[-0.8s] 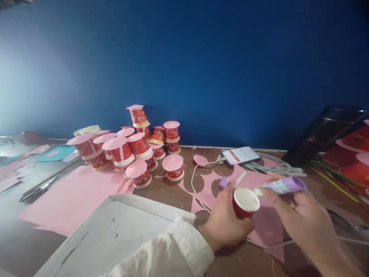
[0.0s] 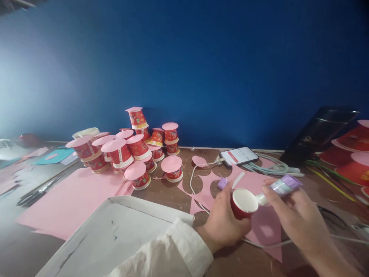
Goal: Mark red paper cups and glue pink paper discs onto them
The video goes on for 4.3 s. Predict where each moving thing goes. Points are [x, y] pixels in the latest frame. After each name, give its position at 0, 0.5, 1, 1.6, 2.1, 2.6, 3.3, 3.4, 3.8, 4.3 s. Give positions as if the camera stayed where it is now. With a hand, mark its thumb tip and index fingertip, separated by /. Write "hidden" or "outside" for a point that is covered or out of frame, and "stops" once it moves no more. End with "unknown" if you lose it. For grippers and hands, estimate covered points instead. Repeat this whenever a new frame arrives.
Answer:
purple glue stick: [280, 189] [282, 191] [292, 190] [281, 193] [289, 187] [290, 185] [269, 182] [268, 182] [264, 183] [265, 183]
purple glue stick cap: [222, 183] [222, 183] [222, 183] [222, 183] [222, 183] [224, 184] [239, 181] stops
left hand: [250, 218]/[237, 180] [252, 220]/[238, 179] [255, 221]/[234, 181] [256, 225]/[231, 181] [268, 236]/[232, 182] [223, 181]/[217, 173] [241, 185]/[239, 179] stops
right hand: [263, 187]/[265, 183] [267, 187]/[269, 184] [274, 185]/[276, 181] [263, 192]/[266, 187] [275, 181]/[274, 180] [278, 179]/[272, 180] [263, 179]/[258, 178] [262, 179]/[258, 179] [258, 182]/[255, 178] [257, 183]/[255, 179]

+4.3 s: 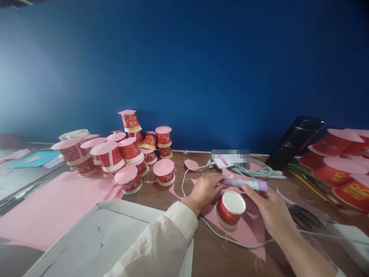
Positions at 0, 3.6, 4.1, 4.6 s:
purple glue stick: [250, 185] [283, 185] stops
purple glue stick cap: [229, 182] hidden [266, 181] [266, 181]
pink paper disc: [191, 164] [229, 187] [255, 215] [260, 196]
left hand: [228, 186]/[229, 180] [219, 199]/[235, 203] [244, 234]/[254, 238] [235, 179]/[231, 185]
right hand: [243, 186]/[242, 181] [268, 186]/[266, 187] unknown

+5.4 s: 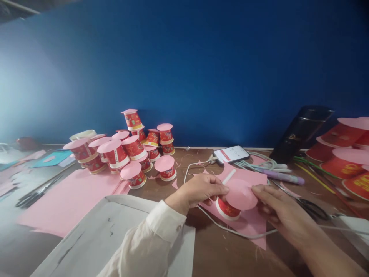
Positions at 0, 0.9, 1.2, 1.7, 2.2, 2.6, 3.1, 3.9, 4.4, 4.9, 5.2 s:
left hand: [232, 189]/[224, 194] [227, 185]/[219, 190] [231, 188]/[223, 190] [230, 187]/[221, 189] [232, 192]/[221, 191] [232, 193]/[222, 190] [231, 194]/[227, 177] [232, 193]/[231, 181] stops
right hand: [252, 187]/[257, 199] [245, 187]/[253, 200] [244, 189]/[251, 201] [242, 189]/[250, 201] [242, 191]/[250, 202] [241, 191]/[247, 200] [243, 192]/[238, 180] [244, 194]/[234, 183] [245, 195]/[235, 184] [246, 195]/[233, 182] [246, 195]/[233, 183]

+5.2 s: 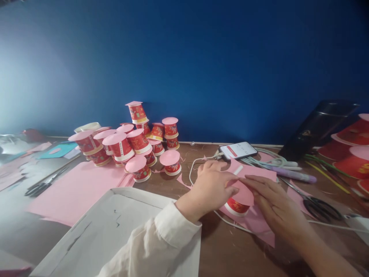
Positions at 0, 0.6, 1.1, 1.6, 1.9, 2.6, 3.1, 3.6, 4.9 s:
left hand: [240, 189]/[240, 180] [239, 189]/[240, 184] [241, 193]/[240, 185] [243, 194]/[239, 184] [246, 197]/[239, 184] [244, 195]/[238, 184] [243, 193]/[238, 183] [234, 204]/[234, 181] [234, 204]/[231, 179]
right hand: [256, 192]/[241, 180] [256, 191]/[243, 180] [255, 191]/[242, 180] [247, 198]/[243, 180] [245, 198]/[243, 180] [246, 196]/[242, 180] [246, 194]/[243, 178] [242, 213]/[248, 177] [243, 203]/[250, 173]

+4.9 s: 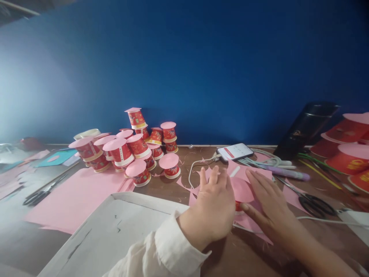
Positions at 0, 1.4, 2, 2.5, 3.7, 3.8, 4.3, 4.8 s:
pink paper disc: [242, 190] [239, 190] [239, 188] [239, 189] [255, 188] [258, 188] [258, 190] [253, 188]
left hand: [232, 203]/[229, 179] [249, 215]/[244, 202] [249, 222]/[248, 209] [251, 227]/[249, 206] [256, 217]/[237, 162] [260, 222]/[244, 164] [251, 220]/[248, 176] [246, 202]/[242, 171]

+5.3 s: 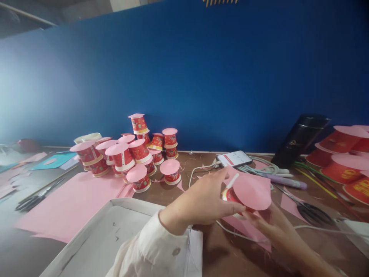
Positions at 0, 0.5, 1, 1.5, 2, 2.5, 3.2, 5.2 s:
red paper cup: [239, 202] [237, 205] [237, 204] [237, 205] hidden hidden [249, 207] hidden
pink paper disc: [252, 192] [250, 199] [252, 202] [251, 200] [247, 201] [244, 201] [255, 189] hidden
left hand: [248, 206]/[241, 174] [256, 221]/[252, 196] [255, 224]/[247, 192] [264, 233]/[246, 175] [260, 222]/[237, 173] [263, 221]/[238, 173] [258, 204]/[237, 167] unknown
right hand: [241, 207]/[238, 188] [239, 218]/[235, 195] [237, 216]/[234, 193] [237, 217]/[236, 196] [239, 215]/[239, 190] [239, 214]/[238, 187] [241, 207]/[240, 185] unknown

